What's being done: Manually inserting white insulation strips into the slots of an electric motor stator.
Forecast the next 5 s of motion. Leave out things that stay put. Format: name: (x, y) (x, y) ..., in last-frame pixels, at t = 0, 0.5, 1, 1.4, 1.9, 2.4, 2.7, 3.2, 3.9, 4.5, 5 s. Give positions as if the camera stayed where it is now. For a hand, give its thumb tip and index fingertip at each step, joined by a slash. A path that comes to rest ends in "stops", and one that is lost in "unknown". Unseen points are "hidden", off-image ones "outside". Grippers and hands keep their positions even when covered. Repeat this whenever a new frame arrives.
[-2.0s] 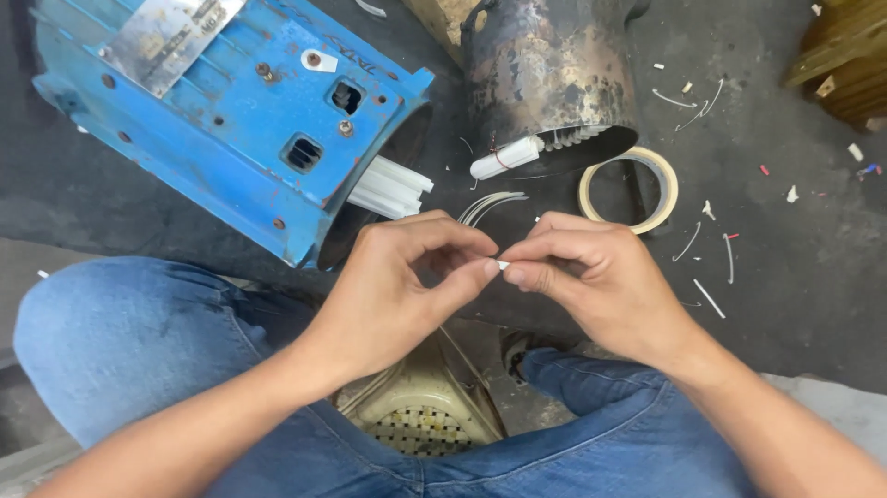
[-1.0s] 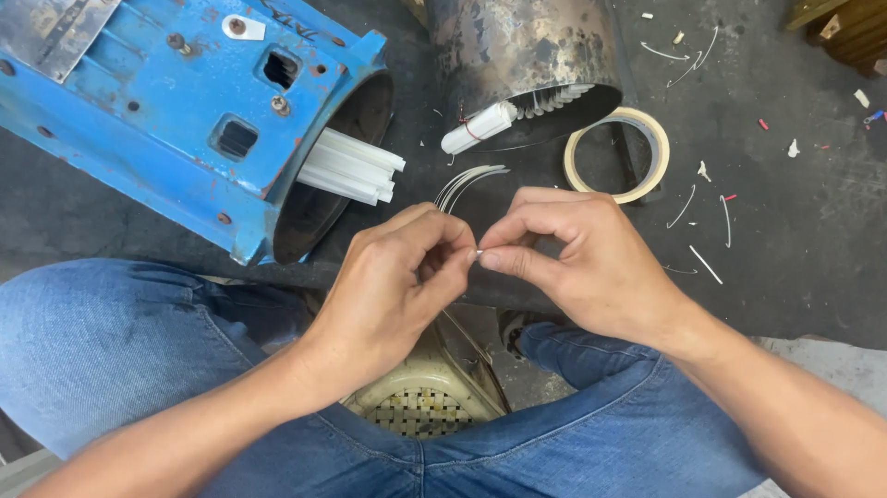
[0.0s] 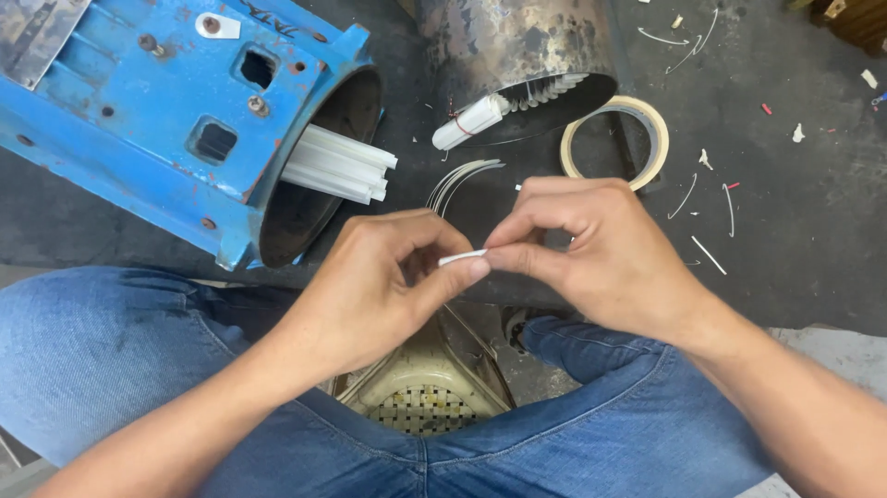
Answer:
white insulation strip: (474, 255) (485, 263) (482, 261) (462, 272) (478, 260) (466, 239) (479, 250) (473, 248) (493, 215) (516, 215) (493, 243)
left hand: (481, 261)/(471, 277) (474, 269)/(471, 282) (477, 267)/(481, 267) (478, 276)/(480, 290) (473, 266)/(478, 283) (468, 239)/(468, 271) (478, 250)/(476, 276) (470, 251)/(476, 259) (475, 241)/(484, 253) (471, 239)/(477, 211) (458, 249)/(461, 228)
right hand: (479, 261)/(486, 263) (501, 267)/(496, 266) (490, 268)/(485, 262) (479, 273)/(486, 273) (497, 249)/(499, 255) (505, 224)/(487, 222) (493, 222)/(505, 241) (481, 231)/(492, 245) (524, 208)/(482, 199) (509, 224)/(487, 188) (484, 262)/(475, 213)

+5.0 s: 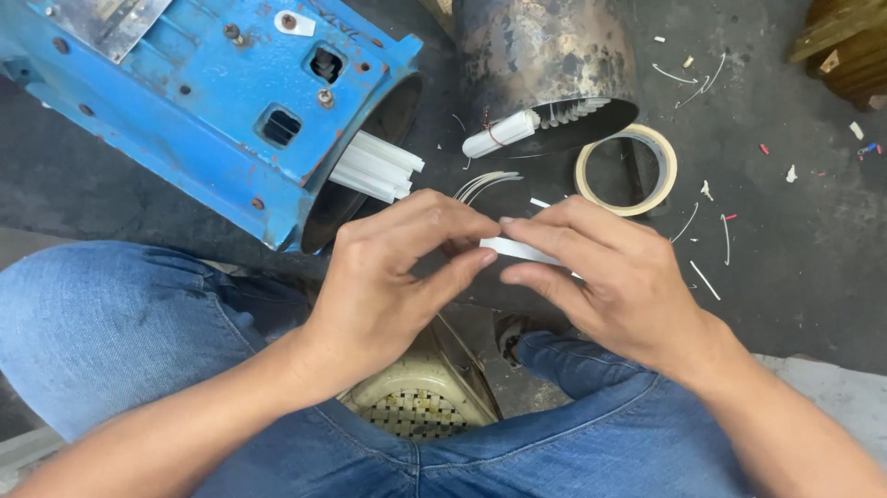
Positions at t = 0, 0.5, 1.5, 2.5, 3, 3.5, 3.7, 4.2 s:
left hand: (494, 255)/(498, 235) (501, 262)/(501, 236) (507, 278)/(505, 237) (517, 265)/(519, 232) (500, 255)/(504, 235) (503, 244)/(499, 232) (502, 239)/(493, 233) (510, 240)/(509, 228)
right hand: (510, 270)/(506, 223) (507, 262)/(520, 237) (519, 265)/(529, 247) (529, 256)/(535, 240) (525, 260)/(533, 237) (531, 242)/(526, 234) (525, 241)/(523, 233) (517, 254)/(531, 242)

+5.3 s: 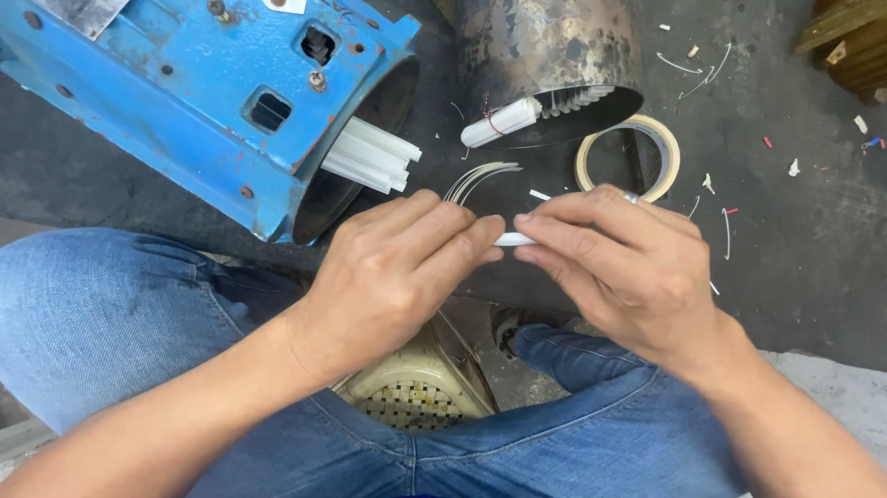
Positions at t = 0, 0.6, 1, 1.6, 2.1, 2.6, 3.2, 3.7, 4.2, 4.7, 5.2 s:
white insulation strip: (511, 239) (508, 208) (386, 141) hidden hidden hidden hidden hidden hidden hidden hidden
white insulation strip: hidden hidden hidden hidden (481, 173) (501, 227) (500, 245) (533, 220) (510, 211) (507, 227) (500, 232)
left hand: (502, 238)/(495, 222) (517, 296)/(511, 243) (461, 385)/(459, 386) (449, 362)/(451, 365) (448, 333)/(450, 337) (481, 252)/(452, 230) (503, 252)/(513, 272) (511, 258)/(516, 287) (508, 252)/(528, 265) (481, 214)/(490, 222) (478, 231)/(481, 204)
right hand: (513, 246)/(518, 224) (505, 221)/(512, 214) (392, 176)/(404, 150) (516, 174)/(527, 154) (524, 161)/(521, 153) (541, 221)/(538, 220) (515, 218)/(514, 213) (562, 197)/(553, 191) (526, 243)/(512, 217) (500, 258)/(512, 199) (489, 244)/(502, 222)

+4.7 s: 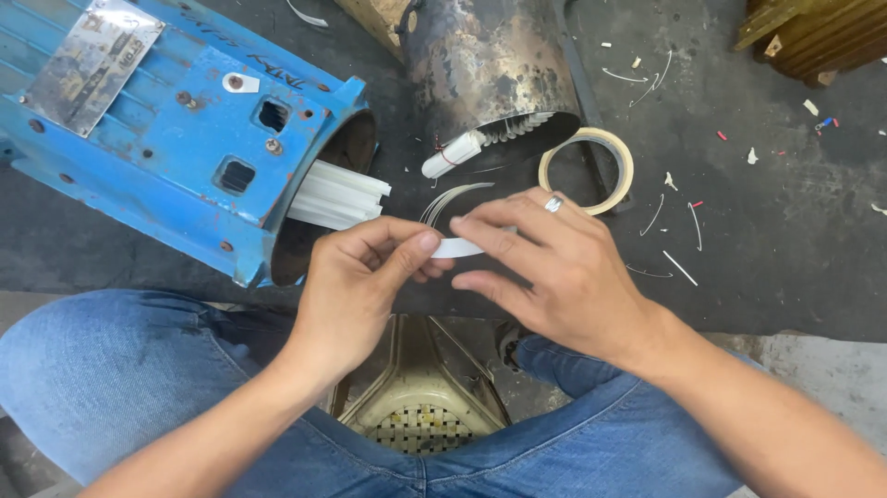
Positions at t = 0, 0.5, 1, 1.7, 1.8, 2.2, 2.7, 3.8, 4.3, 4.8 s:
white insulation strip: (460, 248) (456, 253) (458, 261) (463, 275) (463, 274) (470, 275) (473, 276) (472, 291) (460, 286) (468, 276)
left hand: (436, 239)/(448, 245) (438, 254)/(440, 229) (454, 271)/(458, 246) (458, 276)/(463, 285) (459, 276)/(461, 285) (464, 276)/(464, 290) (461, 276)/(459, 286) (472, 300)/(470, 304) (469, 292)/(464, 300) (468, 282)/(466, 289)
right hand: (456, 277)/(457, 223) (445, 265)/(452, 245) (464, 272)/(459, 253) (465, 280)/(466, 283) (462, 279)/(468, 282) (470, 280)/(474, 282) (482, 283)/(475, 282) (478, 299)/(474, 296) (465, 288)/(470, 289) (485, 277)/(476, 279)

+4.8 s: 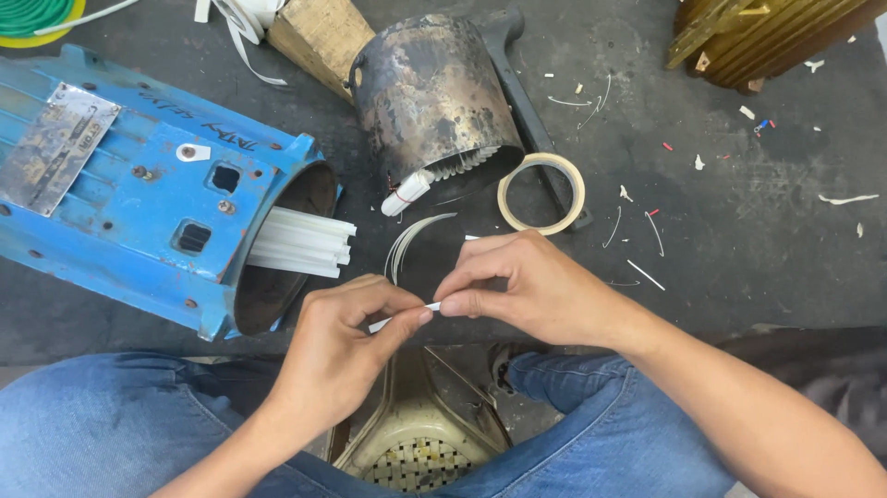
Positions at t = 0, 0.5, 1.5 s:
white insulation strip: (427, 308) (419, 237) (414, 257)
left hand: (428, 313)/(427, 320) (429, 249)/(432, 251) (423, 267)/(433, 280)
right hand: (441, 308)/(435, 311) (447, 236)/(447, 243) (443, 257)/(443, 255)

